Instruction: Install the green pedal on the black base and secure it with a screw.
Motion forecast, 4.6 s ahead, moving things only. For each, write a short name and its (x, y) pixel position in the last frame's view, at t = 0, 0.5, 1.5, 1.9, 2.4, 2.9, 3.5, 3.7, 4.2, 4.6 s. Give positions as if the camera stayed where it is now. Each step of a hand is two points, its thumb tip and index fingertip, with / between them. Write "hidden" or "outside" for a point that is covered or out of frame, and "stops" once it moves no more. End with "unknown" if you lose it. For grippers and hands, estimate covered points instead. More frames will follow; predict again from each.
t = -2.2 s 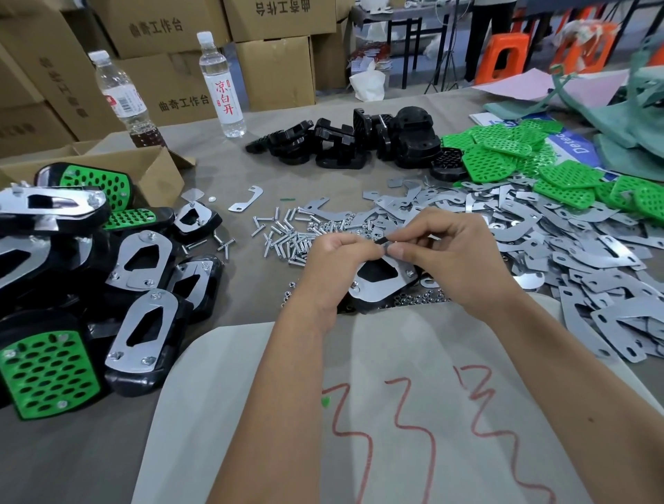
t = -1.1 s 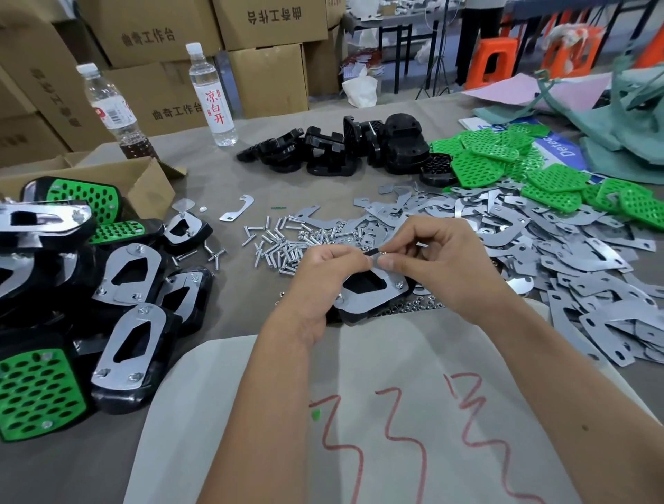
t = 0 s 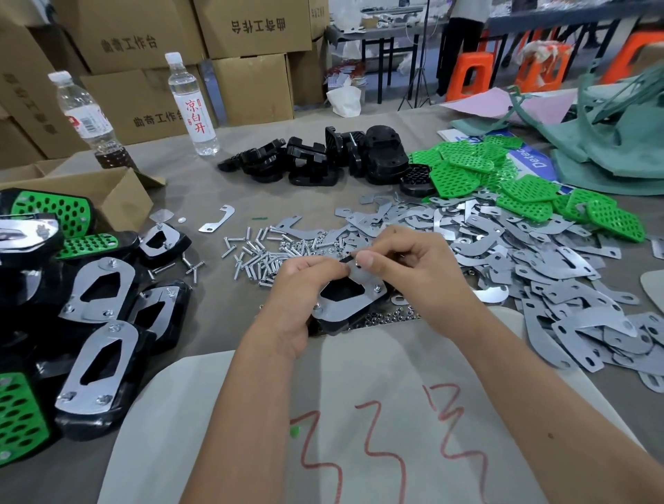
assembled pedal with metal plate: (349, 295) (347, 283) (341, 272) (353, 263) (340, 250) (350, 251) (349, 262) (359, 263) (359, 277) (365, 284)
left hand: (353, 269)/(355, 276) (349, 264)/(347, 270) (335, 256)/(336, 254) (343, 254)/(334, 259) (328, 247)/(325, 250) (332, 242)/(310, 246) (310, 242)/(309, 257) (324, 247)/(321, 260) (327, 237)/(319, 264) (338, 255)/(338, 263)
right hand: (356, 257)/(360, 264) (382, 224)/(364, 251) (358, 256)/(364, 252) (366, 247)/(376, 242) (368, 245)/(379, 240) (362, 254)/(369, 237) (355, 263)/(359, 242) (371, 248)/(370, 239) (354, 271)/(354, 253) (371, 260)/(362, 258)

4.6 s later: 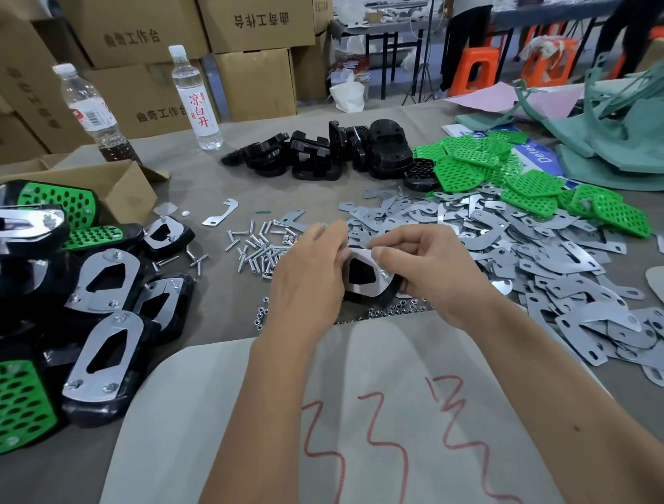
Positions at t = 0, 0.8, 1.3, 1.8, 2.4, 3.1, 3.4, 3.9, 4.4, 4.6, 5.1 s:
assembled pedal with metal plate: (368, 276) (374, 272) (345, 235) (339, 233) (344, 229) (237, 211) (33, 194) (139, 212) (216, 224) stops
black pedal base: (389, 146) (389, 146) (389, 146) (389, 146) (389, 146) (389, 146) (389, 146) (389, 146) (389, 146) (383, 142) (412, 201)
left hand: (342, 248)/(342, 256) (342, 240)/(340, 256) (351, 245)/(354, 237) (351, 242)/(350, 235) (366, 236)/(352, 226) (178, 194)/(204, 233) outside (121, 211)/(107, 203) (258, 180)/(252, 174) (303, 180)/(302, 172) (398, 183)/(393, 193)
right hand: (374, 253)/(365, 251) (379, 247)/(373, 245) (381, 229)/(378, 218) (375, 241)/(368, 232) (386, 229)/(383, 228) (258, 212)/(270, 237) (53, 201)/(26, 173) unknown

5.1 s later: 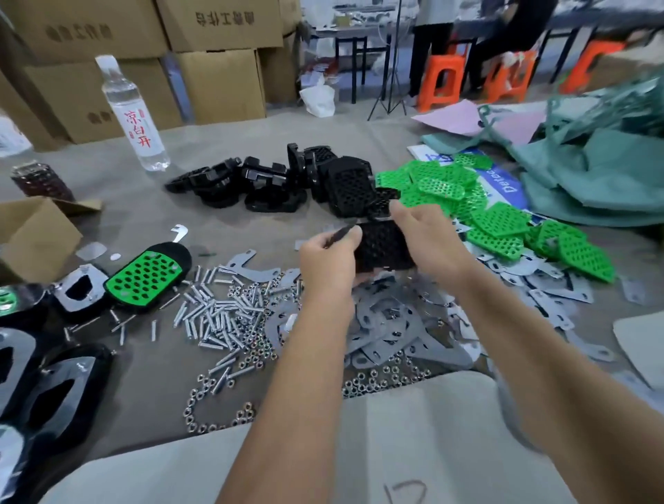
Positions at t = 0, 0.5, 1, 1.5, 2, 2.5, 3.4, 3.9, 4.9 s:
black pedal base: (373, 245) (359, 260) (266, 323) (269, 325) (272, 329) (288, 333) (287, 316) (300, 321) (299, 322)
green perforated pedal plate: (428, 202) (433, 198) (310, 300) (310, 327) (315, 309) (292, 330) (303, 315) (308, 314) (315, 318)
left hand: (358, 226)/(353, 236) (330, 249)/(337, 249) (229, 320)/(248, 302) (237, 315)/(253, 305) (245, 315)/(261, 306) (241, 312)/(266, 304) (283, 325)/(280, 309) (246, 293)/(281, 303) (286, 335)/(294, 313)
right hand: (396, 198)/(398, 241) (438, 206)/(462, 201) (320, 297)/(309, 288) (298, 325)/(290, 305) (312, 304)/(320, 284) (291, 326)/(303, 302) (302, 324)/(309, 296) (307, 316)/(297, 282) (318, 327)/(309, 295)

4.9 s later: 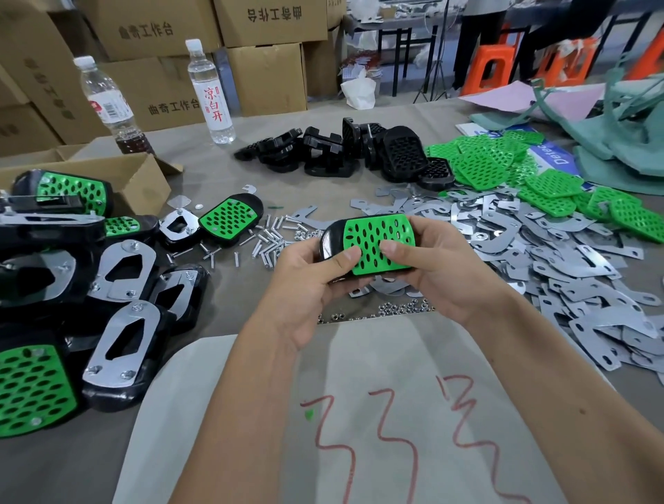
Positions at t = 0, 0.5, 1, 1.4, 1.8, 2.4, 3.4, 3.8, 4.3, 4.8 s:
black pedal base: (365, 246) (363, 255) (357, 259) (355, 250) (363, 246) (347, 247) (347, 239) (331, 243) (325, 243) (321, 258)
green perforated pedal plate: (379, 244) (374, 254) (365, 259) (365, 250) (372, 245) (359, 247) (358, 240) (341, 246) (337, 247) (331, 261)
left hand: (357, 251)/(359, 242) (349, 258)/(352, 251) (343, 221)/(343, 246) (351, 232)/(350, 234) (335, 216)/(357, 233) (352, 236)/(348, 233) (344, 229)/(347, 226) (321, 229)/(322, 233) (317, 227)/(323, 232) (308, 219)/(309, 237)
right hand: (384, 247)/(372, 230) (374, 259)/(376, 243) (361, 265)/(365, 245) (367, 252)/(360, 232) (377, 246)/(362, 226) (363, 248)/(359, 227) (372, 245)/(365, 227) (360, 257)/(350, 237) (351, 274)/(348, 238) (349, 284)/(341, 242)

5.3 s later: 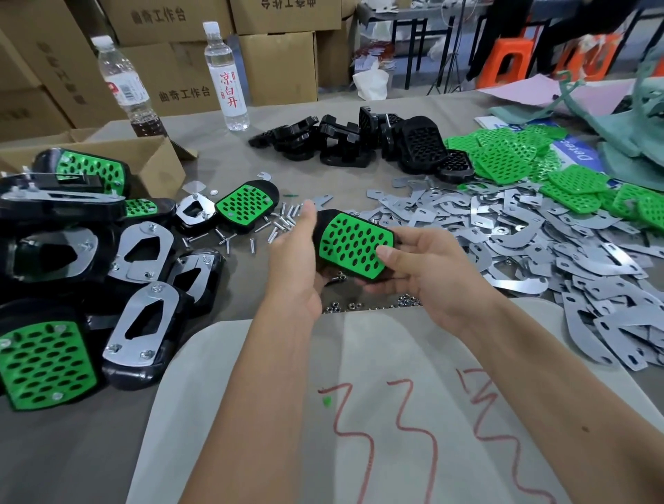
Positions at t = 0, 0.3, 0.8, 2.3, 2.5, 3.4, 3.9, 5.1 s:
black pedal base: (352, 244) (358, 232) (225, 228) (362, 246) (365, 247) (366, 239) (277, 224) (359, 247)
green perforated pedal plate: (356, 245) (367, 233) (236, 226) (367, 258) (371, 257) (371, 250) (284, 226) (360, 255)
silver screw: hidden hidden hidden (382, 233) (380, 234) (383, 228) (275, 193) (378, 215)
left hand: (319, 207)/(334, 223) (342, 233)/(342, 230) (209, 218)/(215, 225) (372, 243)/(368, 224) (376, 241)/(374, 233) (374, 227)/(376, 225) (268, 211)/(267, 208) (382, 221)/(375, 230)
right hand: (379, 254)/(366, 245) (387, 241)/(381, 233) (337, 251)/(339, 248) (389, 225)/(399, 237) (388, 225)/(397, 237) (394, 217)/(391, 242) (319, 269)/(332, 262) (383, 205)/(368, 244)

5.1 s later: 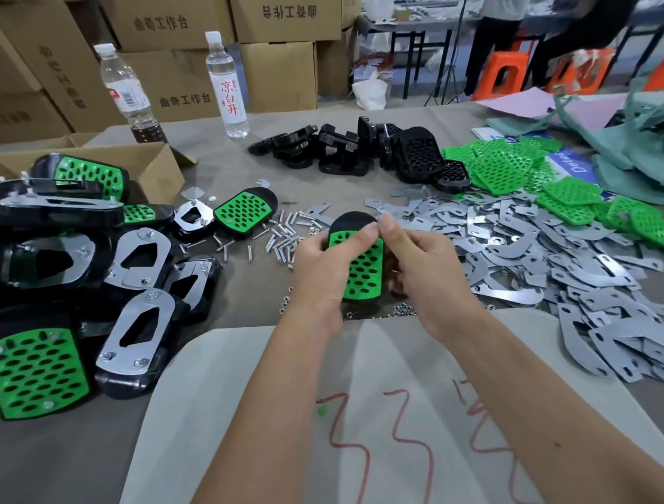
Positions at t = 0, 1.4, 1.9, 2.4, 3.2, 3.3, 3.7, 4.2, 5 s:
black pedal base: (356, 256) (366, 249) (368, 249) (363, 243) (371, 233) (371, 235) (351, 233) (287, 234) (323, 231)
green perforated pedal plate: (357, 264) (369, 260) (370, 260) (368, 252) (378, 242) (377, 243) (357, 242) (294, 239) (329, 237)
silver screw: hidden hidden hidden hidden hidden hidden hidden (311, 311) (352, 255)
left hand: (379, 230)/(372, 239) (366, 259)/(365, 232) (369, 258)/(367, 226) (354, 244)/(352, 227) (371, 246)/(373, 218) (369, 248)/(375, 223) (340, 235)/(342, 213) (276, 229)/(266, 230) (309, 219)/(299, 230)
right hand: (381, 215)/(365, 253) (390, 233)/(369, 243) (388, 237)/(373, 243) (398, 232)/(393, 222) (397, 233)/(391, 235) (394, 232)/(387, 237) (382, 234)/(382, 225) (321, 298)/(320, 293) (356, 250)/(357, 256)

